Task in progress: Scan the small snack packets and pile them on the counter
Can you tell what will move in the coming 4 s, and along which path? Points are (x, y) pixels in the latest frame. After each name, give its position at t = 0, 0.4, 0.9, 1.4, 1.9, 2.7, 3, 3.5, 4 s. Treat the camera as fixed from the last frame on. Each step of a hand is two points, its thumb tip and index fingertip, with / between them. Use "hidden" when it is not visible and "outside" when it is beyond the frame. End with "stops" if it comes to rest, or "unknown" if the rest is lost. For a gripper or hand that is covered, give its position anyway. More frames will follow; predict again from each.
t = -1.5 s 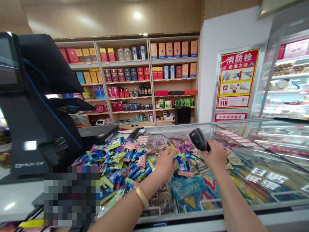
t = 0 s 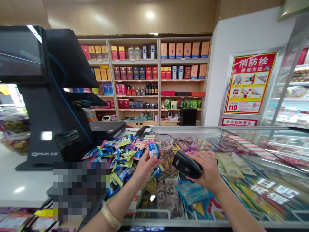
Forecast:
black handheld barcode scanner: (186, 165) (183, 170) (183, 170) (206, 147) (204, 146) (198, 151) (197, 155) (186, 166) (194, 157)
small blue and pink snack packet: (154, 151) (156, 155) (156, 156) (178, 156) hidden hidden hidden hidden hidden
small blue and pink snack packet: hidden hidden hidden hidden hidden hidden (148, 144) (156, 151) (165, 153)
left hand: (157, 156)/(157, 149) (160, 162)/(157, 147) (160, 162)/(157, 147) (174, 161)/(177, 149) (176, 161)/(178, 151) (142, 150)/(143, 144) (147, 143)/(149, 138) (153, 147)/(156, 143) (164, 154)/(166, 147)
right hand: (190, 170)/(187, 159) (190, 172)/(183, 165) (189, 172)/(184, 166) (210, 155)/(210, 147) (211, 155)/(210, 147) (206, 157)/(203, 150) (201, 159)/(199, 152) (191, 170)/(187, 159) (200, 161)/(197, 154)

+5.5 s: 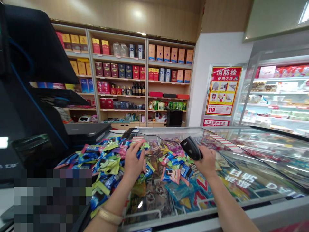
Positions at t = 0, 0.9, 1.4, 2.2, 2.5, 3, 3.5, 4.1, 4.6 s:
black handheld barcode scanner: (191, 148) (174, 164) (173, 164) (202, 144) (201, 144) (198, 145) (195, 146) (184, 155) (174, 170)
small blue snack packet: (143, 148) (144, 152) (146, 152) (167, 169) hidden hidden hidden hidden hidden
small blue and pink snack packet: hidden hidden hidden hidden hidden hidden hidden (140, 157) (142, 166)
left hand: (143, 150)/(144, 143) (150, 151)/(149, 148) (151, 152)/(151, 147) (166, 174)/(169, 173) (167, 180)/(176, 168) (144, 169)/(149, 155) (142, 167)/(149, 160) (139, 148)/(140, 146) (145, 148)/(149, 155)
right hand: (195, 154)/(194, 148) (179, 166)/(176, 160) (179, 166)/(175, 160) (200, 150)/(203, 149) (200, 150)/(202, 149) (198, 151)/(200, 147) (197, 152)/(198, 145) (187, 158)/(186, 153) (179, 171)/(174, 162)

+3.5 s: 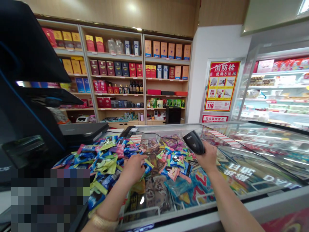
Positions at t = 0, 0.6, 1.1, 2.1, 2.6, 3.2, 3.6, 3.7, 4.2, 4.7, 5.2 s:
black handheld barcode scanner: (194, 142) (182, 152) (172, 167) (194, 144) (195, 143) (194, 143) (193, 143) (193, 143) (190, 145) (184, 149) (182, 152)
small blue and pink snack packet: hidden (138, 155) (140, 164) (160, 166) (171, 172) (178, 171) stops
small blue and green snack packet: hidden hidden hidden hidden hidden hidden (134, 158) (134, 157) (139, 150) (146, 156) (150, 156)
left hand: (141, 166)/(147, 158) (137, 147)/(138, 145) (143, 146)/(147, 154) (166, 164)/(161, 165) (171, 178)/(167, 173) (164, 179)/(170, 161) (132, 181)/(140, 164) (134, 178)/(140, 163) (140, 145)/(141, 146) (147, 153)/(149, 151) (153, 161)/(150, 151)
right hand: (195, 148)/(196, 141) (185, 155)/(184, 150) (177, 168)/(172, 159) (194, 150)/(195, 145) (195, 149)/(196, 142) (194, 149)/(196, 144) (193, 149)/(194, 143) (193, 149)/(194, 143) (191, 151)/(191, 146) (185, 155)/(185, 148) (185, 155)/(184, 150)

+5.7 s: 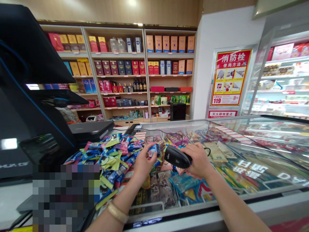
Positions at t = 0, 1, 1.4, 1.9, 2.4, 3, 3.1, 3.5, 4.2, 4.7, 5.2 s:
black handheld barcode scanner: (177, 157) (185, 148) (196, 140) (193, 141) (194, 141) (178, 157) (177, 158) (176, 158) (197, 140) (194, 141) (192, 142)
small blue and green snack packet: (154, 151) (158, 149) (175, 153) (170, 156) (170, 156) hidden hidden hidden hidden hidden hidden
small blue and green snack packet: hidden hidden hidden hidden (149, 142) (148, 144) (149, 145) (150, 145) (170, 154) hidden hidden
left hand: (156, 153)/(154, 144) (158, 155)/(158, 142) (170, 161)/(174, 153) (152, 169)/(152, 157) (151, 148)/(150, 146) (154, 150)/(153, 144) (154, 150)/(154, 145) (155, 151)/(155, 145) (167, 161)/(173, 156) (156, 156)/(158, 146) (146, 160)/(145, 146)
right hand: (181, 161)/(179, 154) (189, 153)/(187, 146) (197, 146)/(197, 141) (195, 148)/(195, 142) (195, 148)/(195, 142) (181, 161)/(180, 153) (179, 164)/(178, 155) (178, 164)/(177, 156) (197, 146)/(198, 140) (194, 148)/(196, 143) (195, 149)/(194, 144)

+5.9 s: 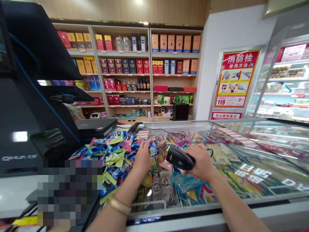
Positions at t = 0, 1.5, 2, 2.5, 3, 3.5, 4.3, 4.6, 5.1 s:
black handheld barcode scanner: (180, 158) (196, 143) (195, 142) (194, 143) (193, 143) (193, 144) (181, 155) (181, 155) (195, 142)
small blue and green snack packet: (153, 149) (173, 158) hidden hidden hidden hidden hidden hidden hidden
small blue and pink snack packet: hidden hidden hidden hidden hidden (145, 145) (150, 142) (152, 144) (171, 152)
left hand: (149, 155)/(153, 141) (170, 164)/(170, 150) (150, 154)/(154, 147) (145, 152)/(150, 148) (146, 151)/(149, 151) (146, 145)/(147, 146) (147, 146)/(143, 147) (149, 147)/(145, 147) (167, 156)/(168, 158)
right hand: (183, 163)/(182, 154) (198, 149)/(198, 144) (198, 149)/(197, 145) (197, 150)/(196, 141) (195, 150)/(195, 142) (194, 150)/(194, 143) (185, 160)/(181, 152) (185, 160)/(182, 153) (197, 149)/(196, 144)

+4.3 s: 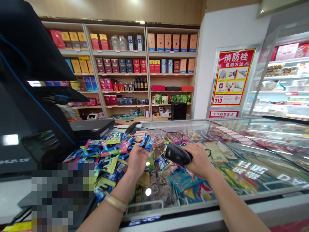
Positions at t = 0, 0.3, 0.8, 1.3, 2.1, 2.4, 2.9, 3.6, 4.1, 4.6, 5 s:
black handheld barcode scanner: (178, 155) (178, 154) (192, 141) (190, 142) (189, 143) (188, 144) (180, 155) (180, 154) (194, 141) stops
small blue and pink snack packet: (146, 142) (149, 144) (168, 152) (169, 150) hidden hidden hidden hidden hidden hidden hidden
small blue and magenta snack packet: hidden hidden hidden hidden (137, 143) (142, 146) (148, 153) (150, 151) (175, 153) hidden hidden
left hand: (143, 146)/(140, 147) (146, 147)/(142, 147) (164, 156)/(165, 157) (143, 150)/(147, 143) (141, 149)/(143, 149) (140, 141)/(142, 139) (143, 142)/(145, 143) (145, 143)/(148, 143) (171, 163)/(178, 154) (137, 165)/(148, 151) (139, 164)/(147, 153)
right hand: (182, 159)/(179, 152) (182, 159)/(179, 152) (194, 148)/(193, 143) (193, 149)/(192, 142) (191, 149)/(190, 142) (190, 150)/(190, 143) (185, 158)/(181, 152) (185, 157)/(182, 150) (196, 148)/(196, 144) stops

